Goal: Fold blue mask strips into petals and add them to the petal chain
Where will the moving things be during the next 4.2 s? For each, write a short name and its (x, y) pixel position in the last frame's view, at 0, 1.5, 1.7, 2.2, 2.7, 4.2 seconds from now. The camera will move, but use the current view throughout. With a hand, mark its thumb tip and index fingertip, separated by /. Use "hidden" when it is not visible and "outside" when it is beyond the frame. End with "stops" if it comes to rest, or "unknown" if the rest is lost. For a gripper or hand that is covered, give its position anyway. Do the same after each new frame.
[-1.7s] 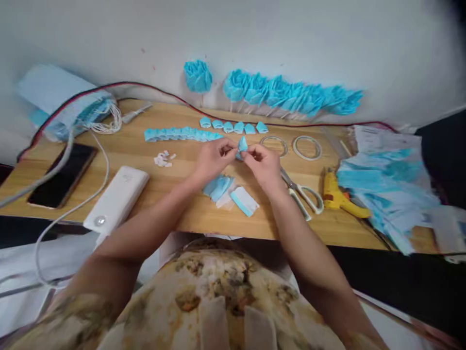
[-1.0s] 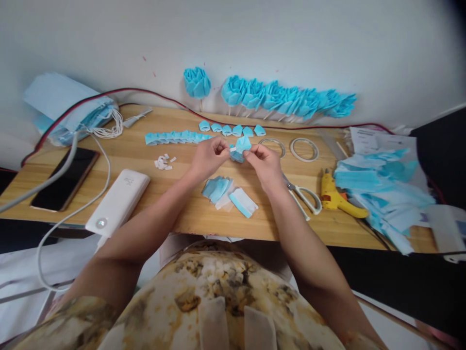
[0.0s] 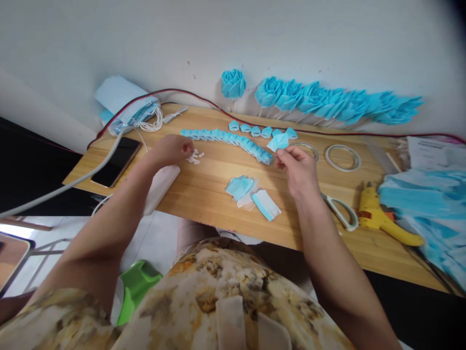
folded blue petal: (278, 142) (275, 142) (273, 144) (272, 144) (268, 147) (274, 154)
left hand: (188, 153)/(190, 155) (213, 144)/(216, 147) (184, 142)/(182, 154) (229, 170)/(229, 173) (245, 164)/(245, 162) (266, 160)/(264, 162)
right hand: (275, 149)/(280, 158) (273, 152)/(276, 158) (271, 153)/(275, 160) (271, 154)/(275, 159) (267, 156)/(270, 160) (283, 144)/(283, 148)

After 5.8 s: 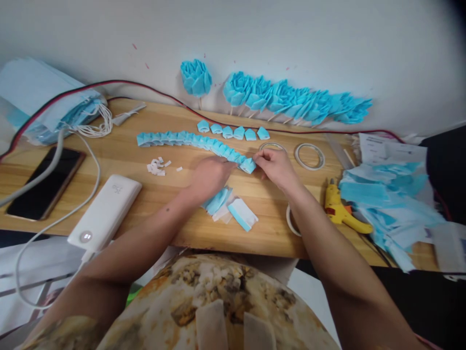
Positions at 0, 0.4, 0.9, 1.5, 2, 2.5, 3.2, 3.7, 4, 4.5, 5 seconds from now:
right hand: (253, 158)/(252, 162) (254, 158)/(253, 163) (255, 159)/(253, 163) (254, 161)/(259, 167) (253, 159)/(252, 164) (253, 159)/(252, 164) (253, 159)/(252, 164) (261, 165)/(247, 164) (256, 163)/(244, 164) (257, 162)/(245, 164) (261, 161)/(244, 158)

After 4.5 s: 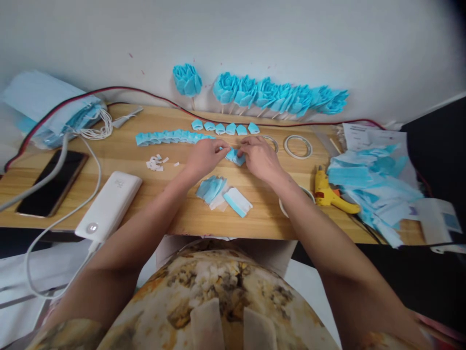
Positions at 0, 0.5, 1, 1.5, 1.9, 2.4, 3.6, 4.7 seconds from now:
left hand: (227, 148)/(227, 153) (223, 160)/(227, 164) (220, 162)/(224, 165) (222, 159)/(229, 159) (225, 165)/(228, 169) (224, 160)/(232, 160) stops
right hand: (248, 154)/(238, 157) (252, 152)/(236, 151) (242, 152)/(230, 154) (258, 155)/(243, 154) (248, 153)/(238, 158) (265, 158)/(248, 154) (245, 151)/(237, 141) (251, 154)/(235, 153)

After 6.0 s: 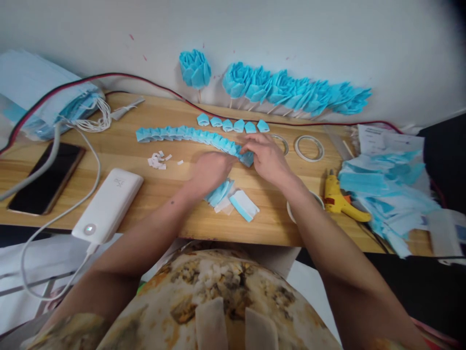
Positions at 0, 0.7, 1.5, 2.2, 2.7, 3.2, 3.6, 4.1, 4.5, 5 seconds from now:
blue and white mask piece: (220, 193) (220, 193) (220, 193) (220, 193) (220, 193) (220, 193) (220, 193) (220, 193) (222, 192) (229, 183)
white mask strip with blue edge: (244, 205) (244, 205) (244, 205) (244, 205) (244, 205) (244, 205) (244, 205) (244, 205) (242, 206) (258, 207)
left hand: (228, 162)/(235, 161) (229, 161)/(236, 162) (231, 162)/(236, 160) (228, 161)/(234, 161) (231, 165)/(237, 167) (231, 164)/(237, 165) (234, 163)/(240, 164) (225, 152)/(223, 156) (225, 198)/(223, 183) (224, 176)/(230, 166)
right hand: (255, 152)/(240, 155) (264, 153)/(245, 152) (256, 157)/(239, 156) (260, 156)/(247, 156) (263, 156)/(246, 155) (269, 148)/(254, 146) (264, 191)/(256, 186) (265, 197)/(263, 198) (249, 201)/(250, 204) (270, 195)/(265, 194)

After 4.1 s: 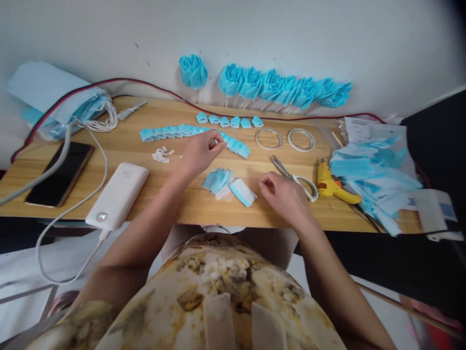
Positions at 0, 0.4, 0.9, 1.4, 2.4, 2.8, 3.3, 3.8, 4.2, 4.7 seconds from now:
blue and white mask piece: (218, 181) (222, 180) (228, 171) (237, 175) (241, 179) (240, 182) (237, 182) (230, 174) (234, 177) (236, 178)
blue and white mask piece: hidden hidden hidden hidden hidden hidden hidden (272, 186) (266, 179) (296, 192)
white mask strip with blue edge: (242, 193) (241, 193) (256, 190) stops
left hand: (223, 143)/(222, 148) (225, 186)/(223, 173) (224, 165)/(228, 157) (232, 165)/(238, 157) (233, 173)/(229, 181) (234, 170)/(221, 184) (229, 164)/(219, 181) (223, 163)/(214, 180) (230, 178)/(230, 181) (231, 165)/(226, 181)
right hand: (263, 184)/(261, 186) (247, 189)/(248, 192) (266, 181)/(262, 181) (242, 178)/(239, 153) (257, 173)/(255, 174) (255, 179)/(252, 181) (254, 187)/(247, 190) (289, 180)/(290, 178) (280, 175)/(278, 168) (300, 178)/(295, 179)

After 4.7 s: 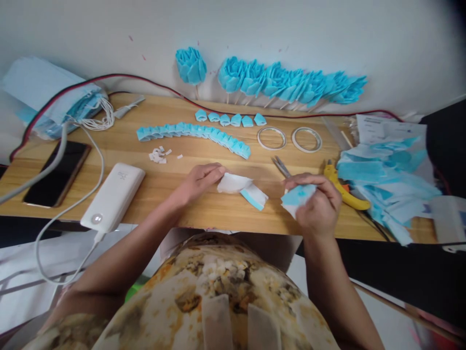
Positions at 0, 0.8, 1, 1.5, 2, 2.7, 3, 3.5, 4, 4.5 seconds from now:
blue and white mask piece: (234, 183) (233, 178) (233, 178) (225, 171) (226, 180) (246, 164) (252, 149) (233, 140) (253, 139) (253, 140)
blue and white mask piece: (298, 198) (254, 193) stops
left hand: (228, 169)/(224, 184) (210, 153)/(216, 152) (231, 185)/(230, 162) (217, 168)/(218, 171) (230, 185)/(230, 173) (241, 165)/(241, 165) (234, 142)/(234, 155) (233, 142)/(226, 151) (227, 135)/(224, 146) (243, 154)/(237, 157)
right hand: (303, 184)/(298, 185) (248, 184)/(243, 185) (248, 182)/(244, 185) (254, 178)/(249, 170) (268, 174)/(263, 166) (255, 159)/(251, 158) (269, 145)/(262, 146) (262, 143)/(257, 129) (252, 147)/(249, 155) (250, 148)/(248, 155)

